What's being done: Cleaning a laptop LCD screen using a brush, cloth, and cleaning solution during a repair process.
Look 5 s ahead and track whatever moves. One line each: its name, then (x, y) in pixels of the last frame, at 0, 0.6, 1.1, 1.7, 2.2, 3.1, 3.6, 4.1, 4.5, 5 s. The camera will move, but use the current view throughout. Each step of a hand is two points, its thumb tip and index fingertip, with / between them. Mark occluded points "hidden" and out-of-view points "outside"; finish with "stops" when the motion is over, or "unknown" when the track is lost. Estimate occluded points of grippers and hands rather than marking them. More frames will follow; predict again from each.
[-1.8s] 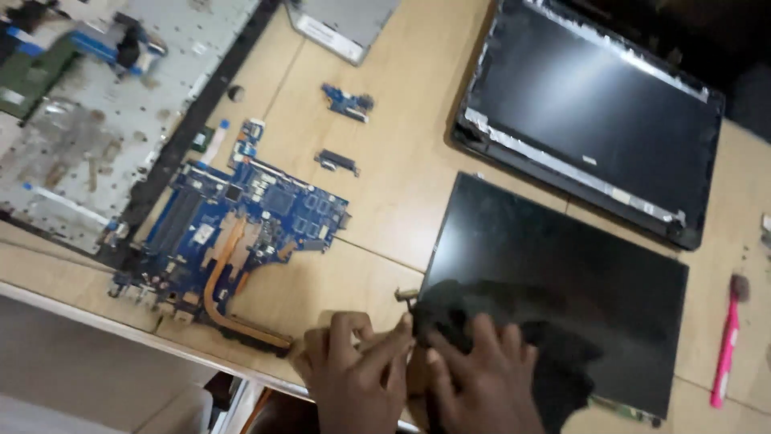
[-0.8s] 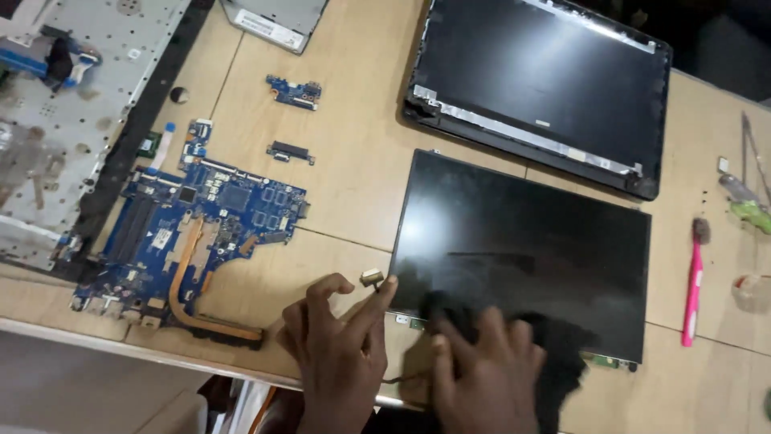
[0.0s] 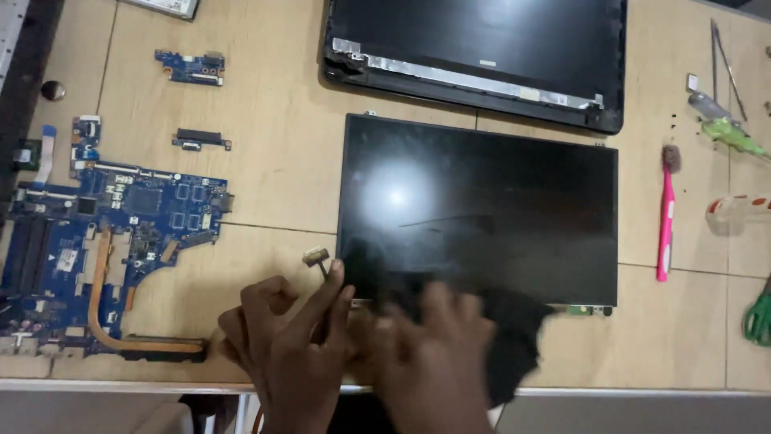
black cleaning cloth: (508, 338) (559, 346) (551, 347) (576, 358) (652, 378) (737, 326) (730, 298) (721, 344) outside outside
pink toothbrush: (666, 215) (666, 215) (666, 215) (666, 215) (666, 215) (666, 215) (666, 215) (680, 218) (697, 210) (697, 210)
left hand: (346, 294)/(340, 273) (357, 293)/(337, 274) (394, 294)/(415, 268) (431, 303)/(445, 270) (421, 301)/(448, 263) (502, 320)/(519, 287) (489, 318)/(506, 300) (487, 317)/(513, 288) (507, 320)/(516, 284) (505, 320)/(511, 284)
right hand: (394, 326)/(392, 306) (450, 319)/(448, 293) (440, 324)/(435, 303) (465, 331)/(457, 311) (517, 310)/(520, 291) (575, 251)/(574, 262) (571, 232)/(570, 242) (571, 278)/(572, 264) (699, 303)/(724, 306) (770, 216)/outside

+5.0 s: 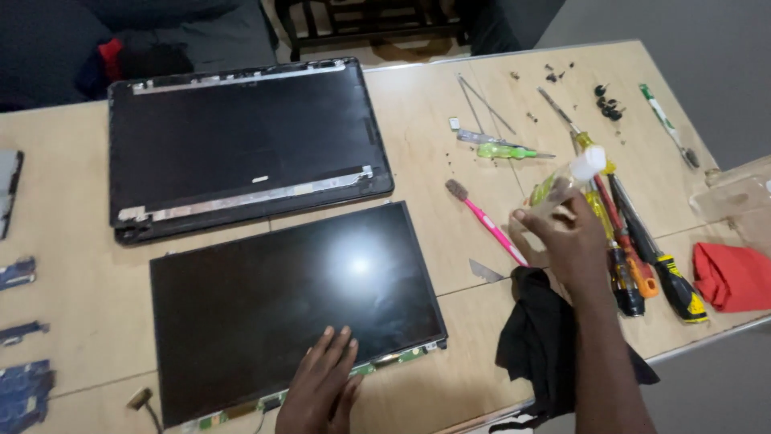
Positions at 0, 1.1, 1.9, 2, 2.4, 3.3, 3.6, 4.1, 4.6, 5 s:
clear bottle with white cap: (557, 195) (503, 339) (481, 324) (474, 329) (444, 314) (297, 357) (283, 369) (272, 377) (275, 374) (471, 332)
left hand: (355, 384)/(356, 347) (412, 387)/(408, 349) (398, 367)/(387, 335) (391, 371)/(380, 342) (340, 379)/(335, 361) (207, 415)/(206, 404) (204, 419)/(201, 412) (190, 428)/(188, 431) (187, 422)/(185, 427) (331, 393)/(332, 396)
right hand: (520, 219)/(546, 193) (510, 354)/(523, 329) (487, 335)/(501, 322) (482, 339)/(497, 332) (459, 324)/(469, 309) (299, 364)/(322, 342) (283, 371)/(309, 343) (277, 382)/(303, 355) (292, 377)/(320, 346) (469, 371)/(482, 310)

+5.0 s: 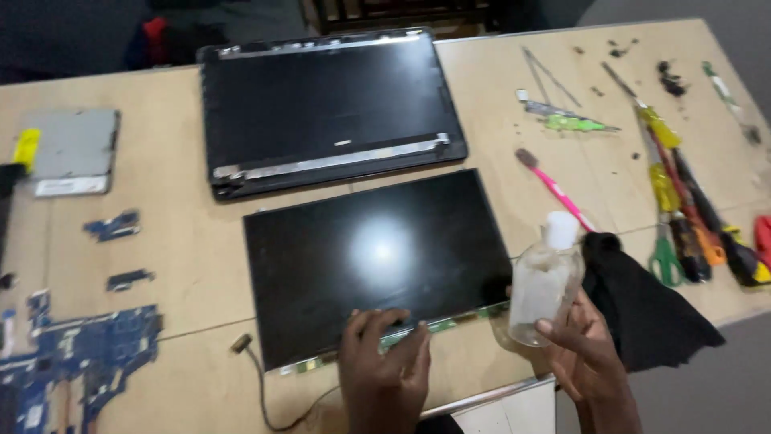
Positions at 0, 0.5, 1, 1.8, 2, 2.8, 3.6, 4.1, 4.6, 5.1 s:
black cleaning cloth: (644, 307) (644, 307) (644, 307) (649, 290) (636, 291) (607, 317) (601, 328) (603, 340) (601, 325) (594, 351)
clear bottle with white cap: (545, 283) (586, 185) (632, 145) (643, 138) stops
pink toothbrush: (553, 188) (553, 188) (587, 143) (622, 167) stops
left hand: (422, 329)/(426, 330) (494, 319)/(495, 302) (495, 308)/(495, 287) (496, 318)/(499, 297) (498, 319)/(502, 303) (537, 298)/(537, 306) (493, 327)/(485, 295) (482, 321)/(482, 290) (477, 324)/(482, 292) (475, 337)/(480, 295)
right hand: (544, 319)/(550, 266) (547, 207)/(579, 183) (593, 164)/(632, 147) (606, 279)/(615, 274) (631, 294)/(631, 295) (541, 327)/(547, 284) (500, 290)/(500, 266) (499, 299)/(498, 272) (507, 308)/(507, 277) (495, 314)/(491, 288)

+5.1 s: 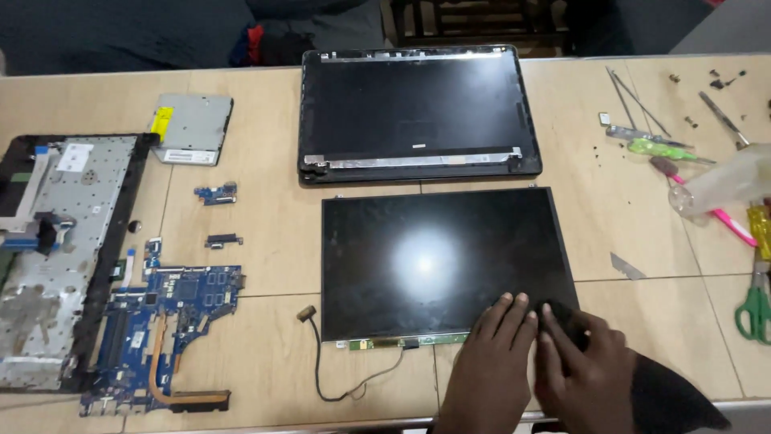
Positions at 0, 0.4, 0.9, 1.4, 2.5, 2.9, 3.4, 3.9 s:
black cleaning cloth: (657, 392) (667, 392) (671, 400) (674, 393) (644, 387) (643, 377) (648, 382) (683, 373)
left hand: (525, 352)/(535, 311) (518, 358)/(538, 313) (522, 355)/(536, 317) (514, 348)/(535, 318) (475, 352)/(482, 316) (468, 356)/(474, 317) stops
right hand: (549, 334)/(547, 306) (562, 328)/(559, 300) (563, 332)/(564, 304) (557, 335)/(556, 308) (538, 333)/(530, 302) (530, 321)/(537, 298) (526, 350)/(524, 301) (593, 317)/(591, 295)

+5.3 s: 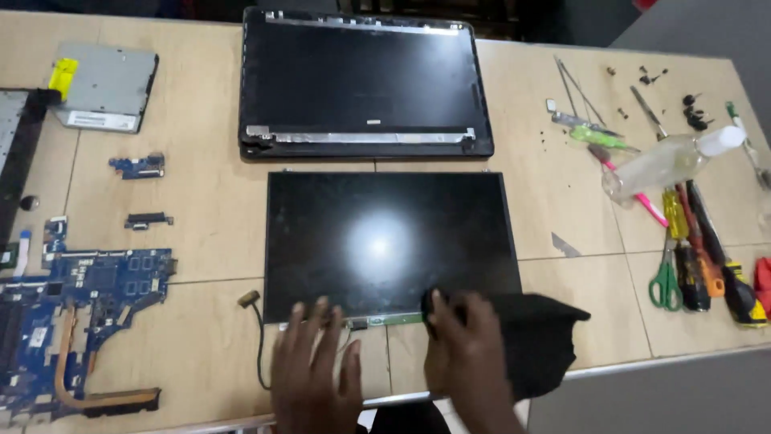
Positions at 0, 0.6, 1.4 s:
black cleaning cloth: (530, 338) (513, 340) (493, 339)
left hand: (354, 340)/(341, 310) (340, 346)/(329, 312) (329, 347)/(327, 312)
right hand: (444, 320)/(439, 292) (422, 324)/(422, 294) (372, 301)/(376, 310)

